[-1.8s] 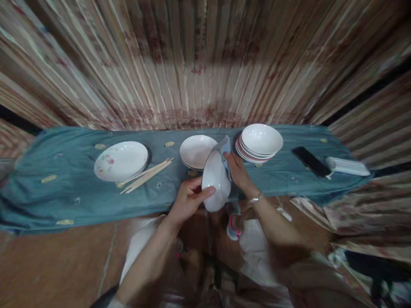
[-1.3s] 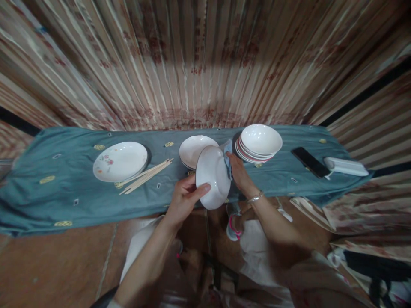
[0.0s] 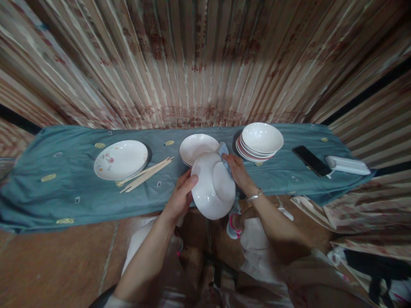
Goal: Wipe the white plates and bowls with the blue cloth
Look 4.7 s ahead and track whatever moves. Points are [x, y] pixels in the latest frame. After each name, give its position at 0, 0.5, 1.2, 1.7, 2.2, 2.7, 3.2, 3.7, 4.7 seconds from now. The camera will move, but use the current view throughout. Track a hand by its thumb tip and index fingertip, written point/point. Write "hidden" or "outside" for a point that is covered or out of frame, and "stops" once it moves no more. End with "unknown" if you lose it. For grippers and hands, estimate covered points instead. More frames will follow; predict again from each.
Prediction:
plain white deep plate: [213, 186] [214, 189] [215, 185] [216, 185] [212, 180] [209, 175] [209, 175] [211, 189] [211, 183]
blue cloth: [224, 155] [218, 155] [217, 155] [216, 156] [225, 153] [227, 154] [227, 154] [222, 155] [219, 154]
left hand: [198, 176]/[206, 170] [211, 185]/[210, 178] [215, 186]/[214, 178] [218, 188]/[215, 181] [212, 186]/[209, 181] [207, 182]/[205, 173] [205, 185]/[204, 173] [194, 179]/[202, 187] [211, 183]/[205, 194]
right hand: [223, 154]/[226, 165] [220, 162]/[212, 163] [220, 162]/[210, 153] [218, 164]/[207, 155] [226, 154]/[218, 160] [226, 152]/[217, 155] [226, 152]/[225, 162] [221, 161]/[218, 165] [221, 158]/[212, 157]

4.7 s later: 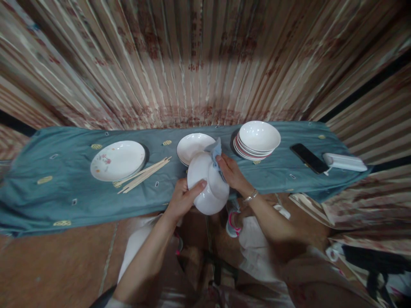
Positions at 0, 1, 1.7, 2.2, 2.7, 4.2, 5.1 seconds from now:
plain white deep plate: [208, 183] [189, 164] [182, 161] [188, 163] [193, 168] [191, 166] [194, 169]
blue cloth: [216, 153] [217, 156] [206, 162] [196, 169] [200, 163] [197, 166] [198, 167]
left hand: [208, 182]/[202, 194] [188, 169]/[191, 170] [183, 165]/[184, 163] [187, 168]/[190, 171] [194, 174]/[195, 178] [192, 172]/[194, 174] [195, 174]/[196, 180]
right hand: [218, 157]/[209, 156] [215, 163]/[208, 154] [207, 177]/[201, 159] [199, 186]/[191, 165] [203, 175]/[197, 157] [199, 179]/[192, 159] [199, 181]/[191, 157]

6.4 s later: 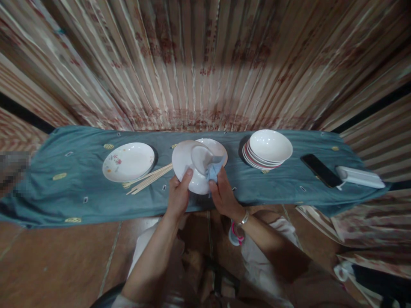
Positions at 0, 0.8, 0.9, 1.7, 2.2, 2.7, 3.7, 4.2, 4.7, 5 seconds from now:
plain white deep plate: [195, 167] [188, 159] [187, 158] [207, 158] [214, 156] [214, 158] [208, 158] stops
blue cloth: [215, 169] [203, 173] [205, 172] [225, 172] [235, 171] [233, 164] [230, 152] stops
left hand: [191, 170]/[195, 170] [197, 170]/[197, 178] [200, 172]/[199, 173] [215, 176]/[214, 159] [194, 167]/[185, 155] [201, 175]/[197, 159] [194, 171]/[188, 158] unknown
right hand: [211, 185]/[215, 163] [198, 189]/[199, 167] [199, 189]/[200, 167] unknown

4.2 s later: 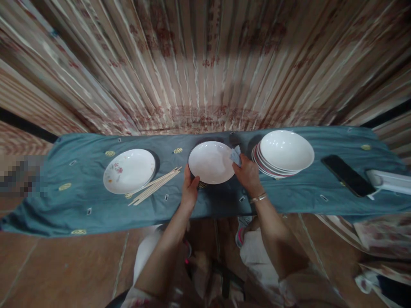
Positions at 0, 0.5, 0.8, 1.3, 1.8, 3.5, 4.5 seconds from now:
blue cloth: [236, 156] [236, 154] [236, 154] [231, 152] [223, 156] [224, 153] [205, 172]
right hand: [235, 163]/[236, 162] [234, 162]/[235, 161] [234, 160]/[235, 160] [230, 155]/[233, 148] [228, 156]/[225, 152] [225, 156]/[222, 156] [212, 173]/[201, 175]

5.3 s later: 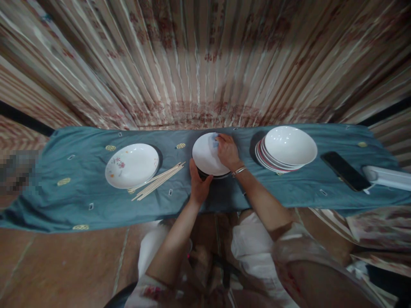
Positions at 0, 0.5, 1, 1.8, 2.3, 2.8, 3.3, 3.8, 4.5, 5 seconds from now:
plain white deep plate: [214, 154] [214, 155] [214, 156] [214, 164] stops
blue cloth: [216, 141] [199, 155] [212, 178] [192, 197] [173, 192] [166, 178] [171, 188] [223, 188] [185, 184] [209, 162]
white floral plate: [132, 166] [132, 166] [132, 166] [132, 166] [134, 166] [135, 166] [133, 163] [176, 166] [180, 163] [195, 173]
right hand: [220, 144]/[214, 140] [205, 159]/[196, 153] [214, 173]/[205, 175] [190, 187]/[183, 184] [168, 180]/[169, 184] [156, 168]/[162, 169] [164, 172]/[170, 179] [216, 168]/[225, 178] [200, 194]/[184, 188] [219, 175]/[211, 162]

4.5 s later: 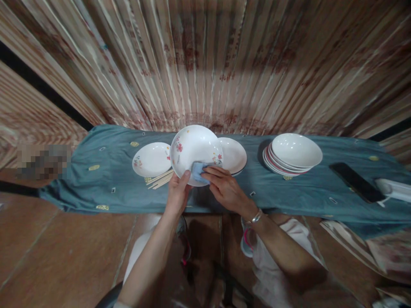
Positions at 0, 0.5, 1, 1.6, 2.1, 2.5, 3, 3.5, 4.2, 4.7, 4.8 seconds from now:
blue cloth: [199, 173] [221, 156] [219, 152] [205, 158] [194, 164] [198, 179] [203, 180] [210, 172] [214, 159] [203, 170] [200, 172]
white floral plate: [196, 155] [208, 165] [213, 166] [216, 170] [214, 167] [211, 165] [205, 162] [201, 160] [210, 166] stops
left hand: [190, 170]/[190, 163] [195, 175]/[199, 171] [197, 169]/[203, 170] [198, 170]/[205, 176] [196, 168]/[201, 172] [195, 168]/[201, 172] [188, 165]/[194, 168] [185, 165]/[191, 168] [193, 168]/[198, 175] [190, 168]/[196, 168] [190, 167]/[196, 167]
right hand: [212, 183]/[198, 176] [229, 168]/[222, 157] [224, 160]/[219, 152] [212, 167]/[202, 154] [204, 178]/[191, 169] [206, 184]/[193, 181] [212, 186]/[200, 185] [219, 179]/[209, 177] [223, 171]/[212, 159] [214, 179]/[201, 171] [212, 182]/[199, 176]

